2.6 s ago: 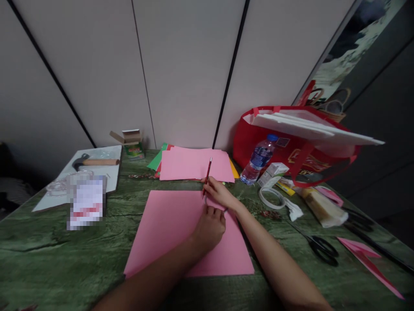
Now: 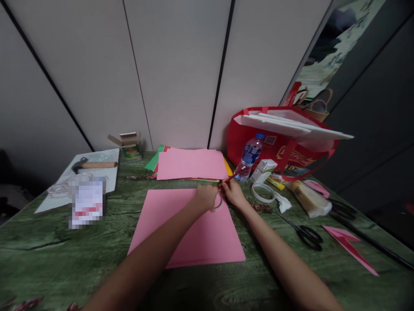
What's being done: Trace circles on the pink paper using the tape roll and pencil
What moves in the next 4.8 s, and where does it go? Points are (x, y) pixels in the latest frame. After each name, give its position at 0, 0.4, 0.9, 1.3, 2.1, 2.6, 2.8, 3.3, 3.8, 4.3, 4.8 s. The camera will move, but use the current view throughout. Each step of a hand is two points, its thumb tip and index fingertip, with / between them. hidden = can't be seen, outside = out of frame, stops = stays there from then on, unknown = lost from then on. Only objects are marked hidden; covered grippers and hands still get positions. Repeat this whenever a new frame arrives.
thin white tape roll: (212, 199) (212, 198) (213, 198) (212, 198) (211, 198) (212, 198) (211, 198) (211, 198) (212, 198) (212, 198) (188, 175)
red pencil: (232, 177) (239, 186) (242, 197) (243, 206) (231, 233) (215, 231) (211, 228) (216, 233) (230, 237) (243, 246) (242, 248)
right hand: (222, 183)/(223, 183) (229, 189)/(230, 190) (232, 202)/(232, 200) (236, 201)/(234, 202) (224, 224)/(223, 224) (209, 226)/(202, 221) (206, 221)/(199, 213) (214, 229)/(204, 220) (225, 231)/(216, 223) (230, 258)/(229, 241) (230, 253)/(226, 240)

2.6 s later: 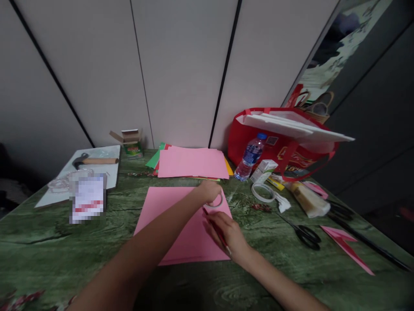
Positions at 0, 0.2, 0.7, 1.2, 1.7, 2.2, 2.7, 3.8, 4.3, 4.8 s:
thin white tape roll: (212, 197) (212, 197) (212, 197) (212, 197) (213, 196) (190, 173) (219, 221) (220, 226) stops
red pencil: (216, 229) (212, 226) (217, 230) (230, 235) (243, 244) (242, 245) (245, 244) (256, 194) (234, 196) (233, 195)
left hand: (209, 204)/(216, 197) (209, 203)/(216, 197) (210, 203)/(216, 197) (211, 204)/(216, 197) (212, 212)/(209, 208) (191, 175)/(190, 180) (218, 237)/(216, 236) (221, 244)/(216, 233) (222, 245)/(217, 235) (221, 244)/(221, 237)
right hand: (210, 224)/(203, 218) (207, 219)/(200, 211) (215, 227)/(205, 218) (225, 229)/(217, 221) (230, 255)/(229, 239) (230, 251)/(227, 238) (231, 252)/(234, 244) (252, 190)/(242, 189) (227, 196)/(226, 201) (222, 199)/(224, 199)

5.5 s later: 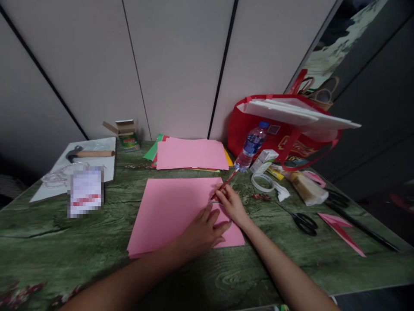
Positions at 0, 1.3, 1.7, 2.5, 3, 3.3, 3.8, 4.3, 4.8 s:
red pencil: (224, 184) (236, 185) (241, 183) (254, 206) (262, 229) (267, 246) (263, 257) (242, 262) (257, 262)
left hand: (224, 242)/(230, 223) (226, 245)/(230, 223) (227, 240)/(229, 224) (222, 223)/(226, 227) (223, 224)/(226, 228) stops
right hand: (217, 191)/(214, 187) (229, 192)/(228, 190) (232, 190)/(233, 191) (243, 205)/(238, 207) (248, 222)/(243, 222) (250, 236)/(245, 236) (244, 248)/(240, 247) (229, 254)/(222, 246) (242, 253)/(237, 248)

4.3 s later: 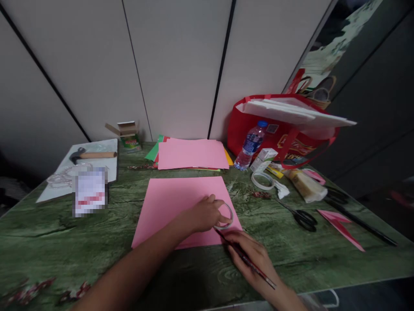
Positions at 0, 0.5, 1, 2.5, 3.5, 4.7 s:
red pencil: (243, 257) (258, 257) (276, 235) (194, 198) (215, 179) (225, 180)
left hand: (226, 224)/(226, 227) (224, 222)/(227, 227) (221, 219)/(226, 226) (225, 229)/(232, 216) (225, 222)/(227, 219) (211, 221)/(212, 225)
right hand: (231, 249)/(224, 241) (243, 248)/(238, 243) (257, 228)/(254, 226) (196, 208)/(197, 209) (212, 186)/(211, 185) (222, 182)/(224, 185)

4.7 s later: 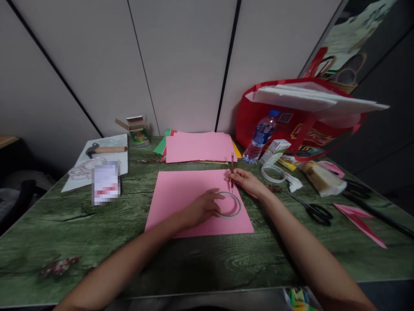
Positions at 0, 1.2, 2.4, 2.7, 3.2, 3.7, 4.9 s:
thin white tape roll: (227, 205) (197, 206) stops
red pencil: (232, 172) (232, 173) (193, 171) (192, 173) (191, 175) (204, 170) (233, 196)
left hand: (218, 212)/(219, 215) (190, 220)/(196, 218) (196, 234)/(206, 220) (195, 235)/(205, 220) (195, 234)/(206, 220) (195, 233)/(205, 220) (187, 211)/(200, 222)
right hand: (229, 174)/(232, 177) (229, 176)/(230, 178) (188, 178)/(189, 174) (187, 181)/(188, 176) (187, 184)/(187, 178) (200, 179)/(200, 175) (220, 199)/(218, 200)

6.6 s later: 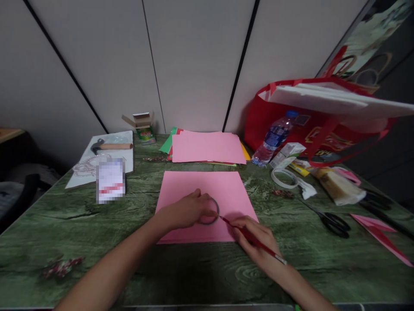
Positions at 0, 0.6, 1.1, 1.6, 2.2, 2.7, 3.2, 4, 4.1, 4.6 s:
red pencil: (252, 239) (236, 256) (219, 256) (236, 257) (235, 176) (178, 183) (179, 186) (206, 172) stops
right hand: (235, 231)/(231, 229) (222, 246)/(215, 242) (210, 245)/(201, 240) (225, 249)/(216, 248) (227, 180)/(226, 180) (179, 196)/(181, 200) (181, 198)/(188, 201) (203, 174)/(205, 179) (204, 173)/(206, 179) (204, 169)/(207, 176)

